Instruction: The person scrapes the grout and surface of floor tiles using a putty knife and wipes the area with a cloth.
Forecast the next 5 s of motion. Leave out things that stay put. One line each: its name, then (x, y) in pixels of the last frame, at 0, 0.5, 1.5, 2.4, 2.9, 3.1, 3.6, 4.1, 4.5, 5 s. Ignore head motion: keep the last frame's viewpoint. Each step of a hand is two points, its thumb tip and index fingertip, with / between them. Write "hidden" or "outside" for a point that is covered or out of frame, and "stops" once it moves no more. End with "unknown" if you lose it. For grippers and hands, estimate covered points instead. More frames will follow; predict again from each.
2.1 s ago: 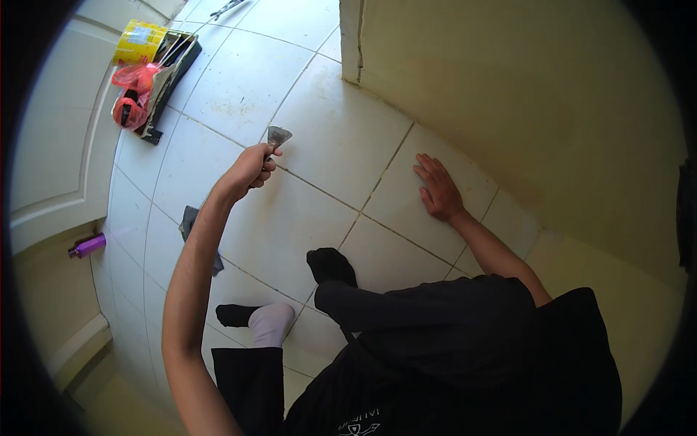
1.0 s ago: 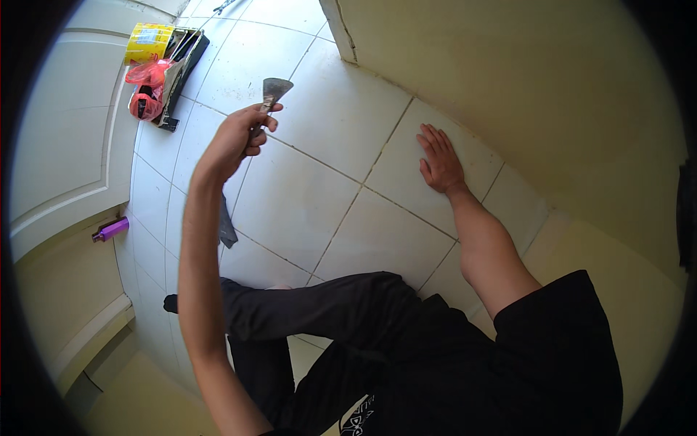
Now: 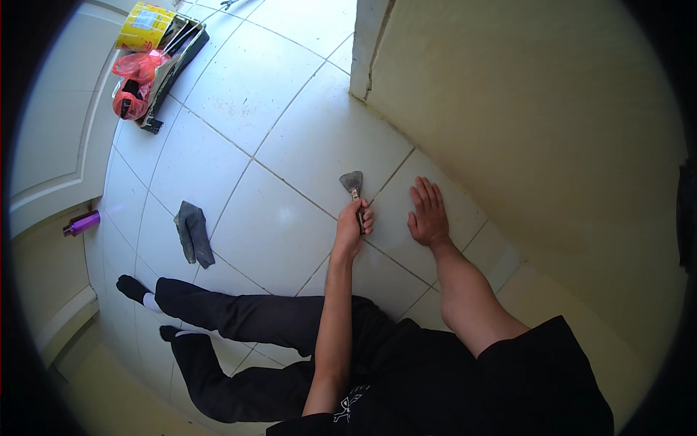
metal putty knife: (355, 194) (355, 184) (362, 167) (367, 160) (364, 173) (361, 169) (350, 172) (354, 178) (360, 178) (361, 192)
left hand: (357, 199)/(365, 206) (357, 187)/(366, 198) (365, 167)/(376, 177) (366, 158)/(376, 167) (367, 170)/(374, 178) (366, 167)/(375, 174) (352, 169)/(361, 181) (354, 176)/(363, 188) (359, 176)/(369, 187) (361, 190)/(366, 206)

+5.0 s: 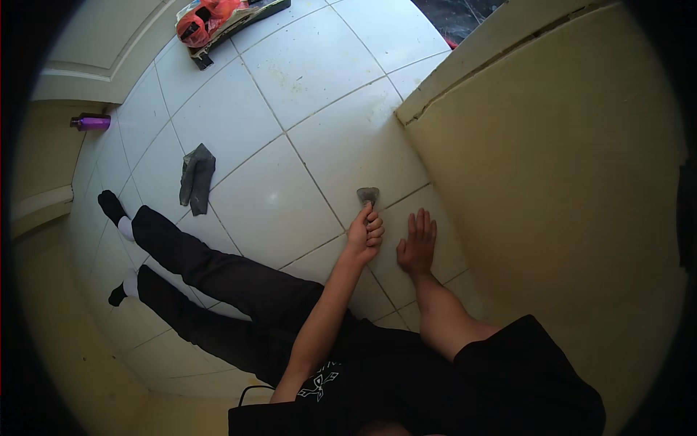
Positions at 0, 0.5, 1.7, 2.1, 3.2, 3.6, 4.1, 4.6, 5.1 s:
metal putty knife: (369, 203) (368, 189) (369, 181) (369, 186) (364, 175) (375, 177) (381, 181) stops
left hand: (369, 200)/(369, 217) (366, 188)/(367, 205) (369, 180)/(369, 195) (368, 182)/(369, 198) (365, 173)/(367, 188) (374, 177)/(377, 192) (382, 180)/(385, 195) stops

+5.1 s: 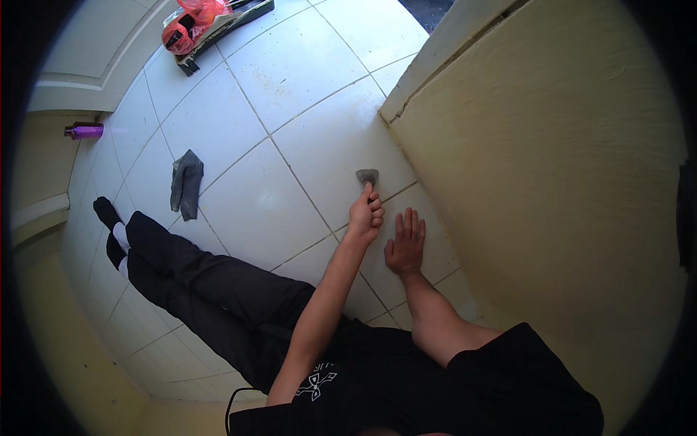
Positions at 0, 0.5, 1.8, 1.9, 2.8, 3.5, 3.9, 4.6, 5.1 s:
metal putty knife: (368, 183) (378, 192) (381, 191) (381, 191) (369, 189) (369, 193) (369, 180) (357, 183) (358, 187)

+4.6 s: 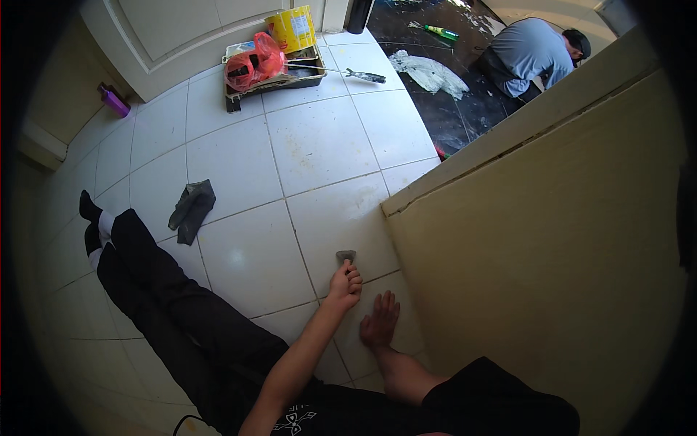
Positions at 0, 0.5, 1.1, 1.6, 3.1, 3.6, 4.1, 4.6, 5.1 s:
metal putty knife: (346, 262) (346, 265) (336, 274) (334, 279) (326, 272) (312, 263) (316, 269) (313, 263) (312, 258)
left hand: (345, 258)/(349, 269) (346, 260)/(349, 272) (338, 272)/(338, 281) (335, 277)/(338, 287) (326, 270)/(329, 280) (312, 262)/(315, 272) (315, 269)/(319, 277) (312, 261)/(317, 270) (312, 256)/(317, 265)

